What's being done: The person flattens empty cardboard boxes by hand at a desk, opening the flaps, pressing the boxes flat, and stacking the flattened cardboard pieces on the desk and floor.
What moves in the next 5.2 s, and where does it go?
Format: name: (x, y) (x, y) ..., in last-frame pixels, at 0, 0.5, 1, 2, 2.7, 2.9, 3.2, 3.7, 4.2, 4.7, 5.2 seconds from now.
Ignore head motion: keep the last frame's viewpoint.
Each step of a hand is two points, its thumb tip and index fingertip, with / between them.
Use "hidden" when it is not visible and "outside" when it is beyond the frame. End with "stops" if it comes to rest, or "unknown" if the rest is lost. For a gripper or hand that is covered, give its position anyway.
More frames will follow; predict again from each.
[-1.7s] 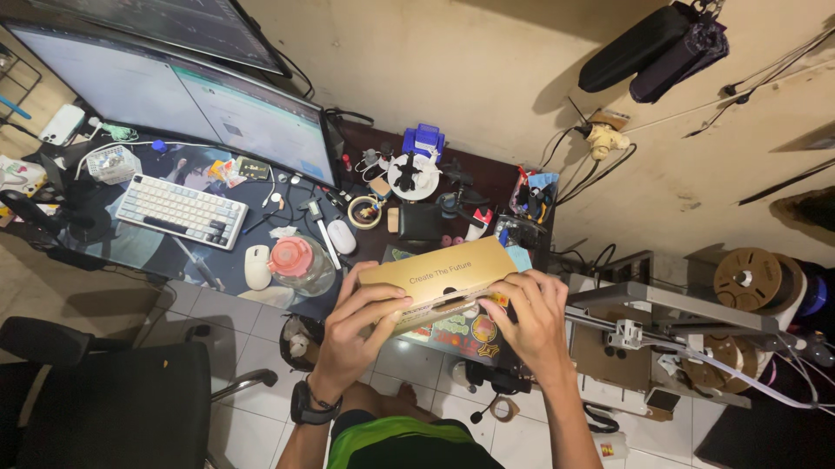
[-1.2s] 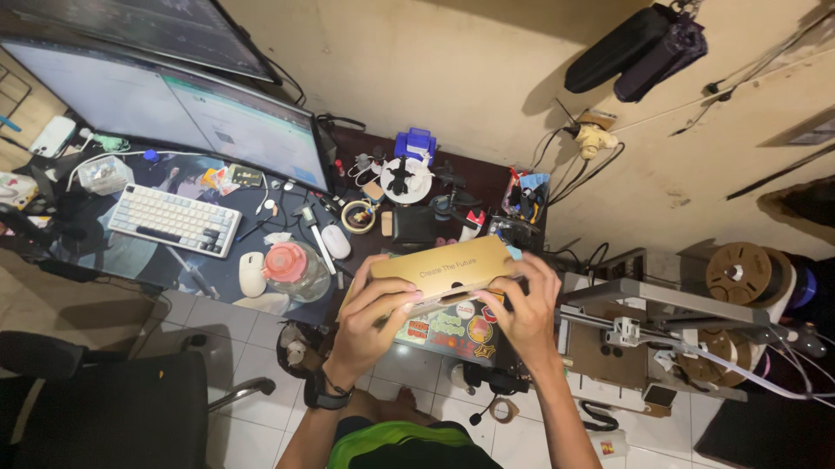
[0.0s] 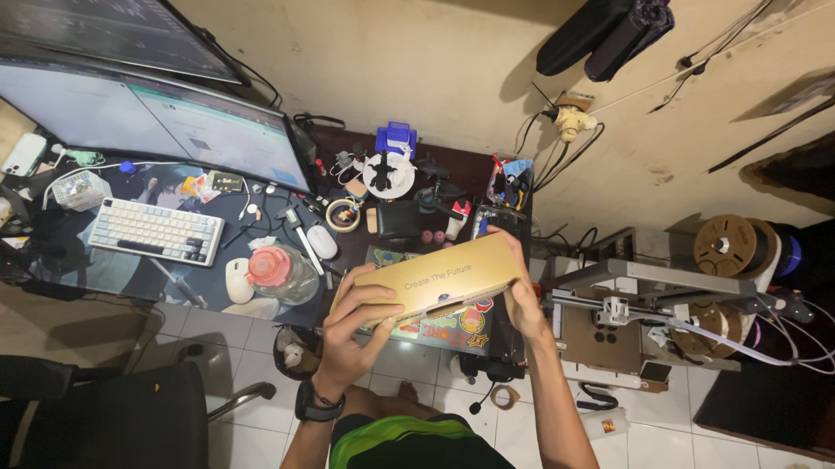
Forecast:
brown cardboard filament box: (440, 283) (441, 288) (445, 286) (431, 303) (425, 301) (423, 296) (417, 290) (416, 285) (421, 275) (408, 268) (416, 268)
left hand: (393, 316)/(398, 308) (416, 324)/(402, 308) (421, 319)/(405, 294) (405, 289)/(386, 268) (401, 290)/(379, 272) (400, 295)/(374, 279) (398, 295)/(370, 282) (399, 296)/(368, 279) (408, 308)/(372, 282) (403, 306)/(363, 287) (414, 309)/(373, 292)
right hand: (508, 284)/(492, 231) (496, 286)/(489, 240) (501, 275)/(490, 237) (441, 302)/(435, 281) (438, 299)/(435, 288) (438, 299)/(435, 288) (436, 296)/(435, 286) (444, 294)/(438, 285) (451, 296)/(462, 283) (441, 296)/(440, 273) (456, 275)/(460, 271)

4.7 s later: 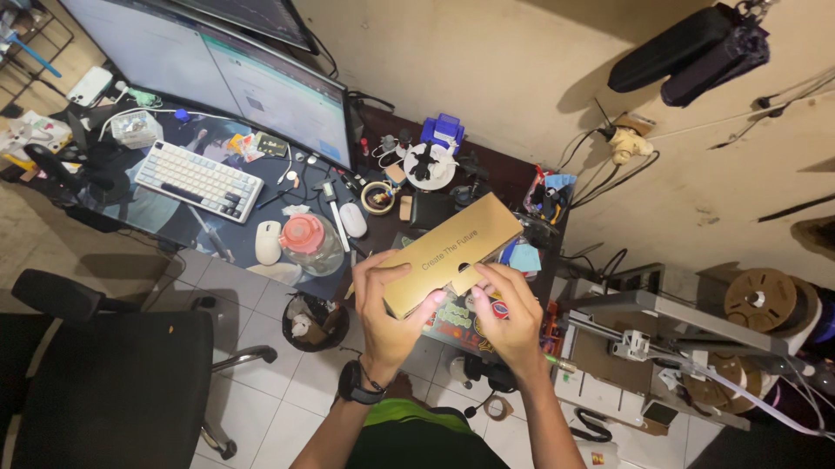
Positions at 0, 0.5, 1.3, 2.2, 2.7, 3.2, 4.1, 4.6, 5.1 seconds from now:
brown cardboard filament box: (451, 258) (457, 259) (457, 261) (452, 258) (452, 259) (464, 259) (452, 278) (450, 252) (451, 256)
left hand: (440, 294)/(406, 268) (449, 299)/(415, 275) (448, 300)/(413, 275) (449, 301)/(419, 276) (446, 305)/(419, 283) (455, 304)/(425, 279) (434, 278)/(408, 261) (435, 287)/(403, 262) (430, 290)/(399, 262)
right hand: (478, 292)/(482, 269) (495, 275)/(499, 272) (488, 274)/(494, 273) (477, 281)/(493, 274) (481, 282)/(496, 280) (489, 281)/(504, 279) (477, 287)/(485, 267) (491, 277)/(485, 277) (484, 282)/(489, 282)

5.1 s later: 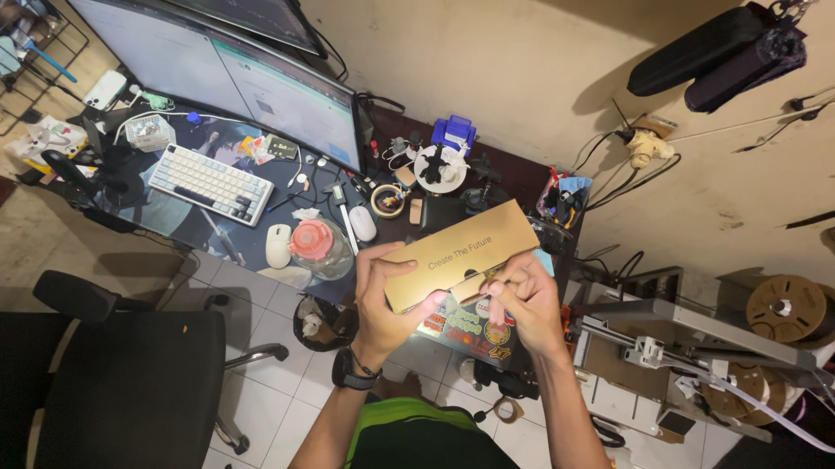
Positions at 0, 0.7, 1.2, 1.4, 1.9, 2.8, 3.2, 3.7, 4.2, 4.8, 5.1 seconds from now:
brown cardboard filament box: (461, 258) (460, 277) (455, 277) (454, 268) (458, 261) (455, 288) (456, 306) (442, 245) (460, 249) (445, 285) (439, 275)
left hand: (439, 292)/(408, 263) (437, 279)/(412, 259) (439, 279)/(412, 259) (438, 280)/(409, 260) (441, 287)/(408, 265) (439, 287)/(415, 260) (440, 313)/(428, 279) (347, 241)/(364, 233) (403, 263)/(394, 244) (415, 291)/(408, 242) (408, 280)/(411, 252)
right hand: (495, 285)/(500, 285) (461, 295)/(486, 266) (466, 299)/(475, 266) (458, 295)/(476, 267) (466, 293)/(476, 280) (475, 298)/(478, 284) (477, 335)/(475, 256) (567, 288)/(569, 260) (517, 296)/(512, 296) (478, 288)/(479, 285) (467, 293)/(470, 287)

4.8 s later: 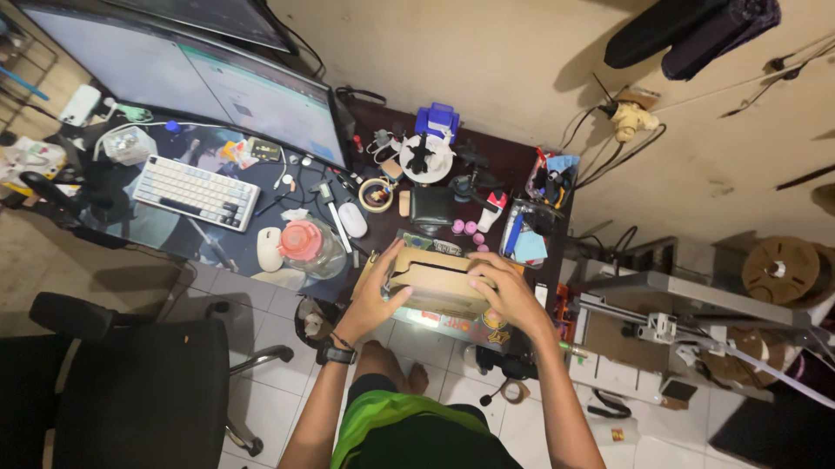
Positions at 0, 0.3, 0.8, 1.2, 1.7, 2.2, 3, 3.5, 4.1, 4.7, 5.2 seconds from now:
brown cardboard filament box: (438, 283) (431, 272) (432, 263) (434, 276) (432, 281) (435, 279) (432, 284) (431, 273) (430, 271) stops
left hand: (407, 290)/(397, 241) (400, 279)/(402, 251) (389, 266)/(401, 259) (402, 276)/(409, 263) (404, 281)/(406, 268) (405, 279)/(405, 262) (414, 301)/(421, 272) (405, 290)/(432, 287) (403, 280)/(425, 275) (411, 264)/(419, 248) (406, 260)/(412, 246)
right hand: (472, 283)/(473, 280) (461, 289)/(464, 282) (460, 301)/(461, 292) (459, 312)/(460, 301) (459, 317)/(455, 307) (471, 314)/(484, 297) (471, 308)/(474, 294) (473, 289)/(473, 279) (469, 288)/(464, 278) (448, 286)/(456, 274) (457, 291)/(458, 288)

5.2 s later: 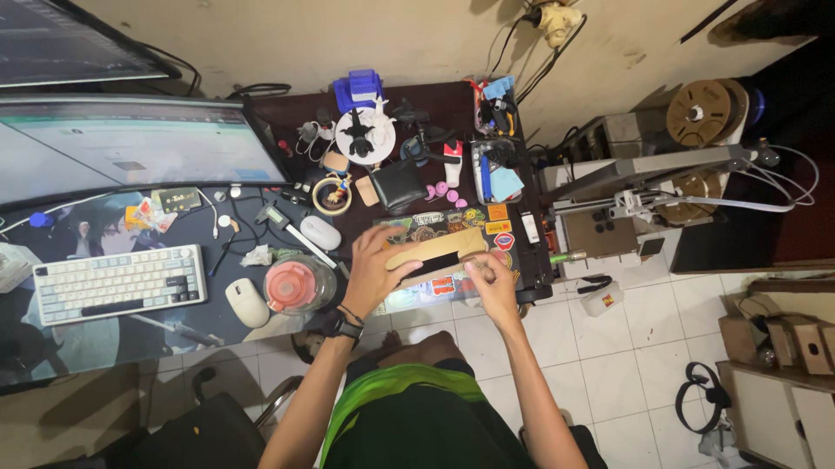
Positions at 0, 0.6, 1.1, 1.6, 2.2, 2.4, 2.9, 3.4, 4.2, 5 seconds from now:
left hand: (415, 265)/(412, 248) (426, 278)/(423, 273) (428, 279)/(420, 276) (440, 285)/(431, 278) (439, 273)/(424, 284) (430, 277)/(419, 278) (422, 272)/(414, 275) (409, 269)/(410, 271) (414, 265)/(408, 251) (417, 285)/(410, 256)
right hand: (468, 266)/(465, 262) (468, 268)/(463, 266) (463, 266)/(460, 270) (446, 279)/(444, 272) (445, 272)/(446, 279) (446, 272)/(447, 277) (446, 274)/(445, 279) (455, 270)/(453, 282) (436, 280)/(441, 256) (436, 284)/(437, 253)

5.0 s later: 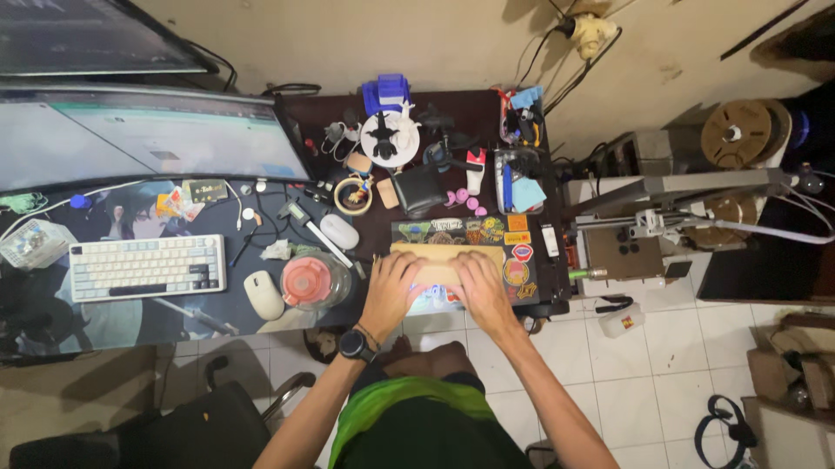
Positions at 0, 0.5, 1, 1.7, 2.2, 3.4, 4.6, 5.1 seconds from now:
brown cardboard filament box: (444, 264) (447, 263) (447, 262) (455, 243) (452, 252) (446, 244) (457, 252) (456, 261)
left hand: (429, 288)/(424, 259) (431, 289)/(427, 264) (435, 289)/(424, 265) (439, 268)/(425, 225) (454, 243)/(485, 226) (432, 267)/(397, 212) (417, 286)/(402, 243) (413, 267)/(405, 244)
right hand: (449, 289)/(452, 258) (454, 288)/(453, 262) (459, 286)/(457, 259) (462, 265)/(461, 246) (464, 271)/(479, 244) (494, 234)/(497, 212) (510, 262)/(509, 251) (501, 256)/(510, 241)

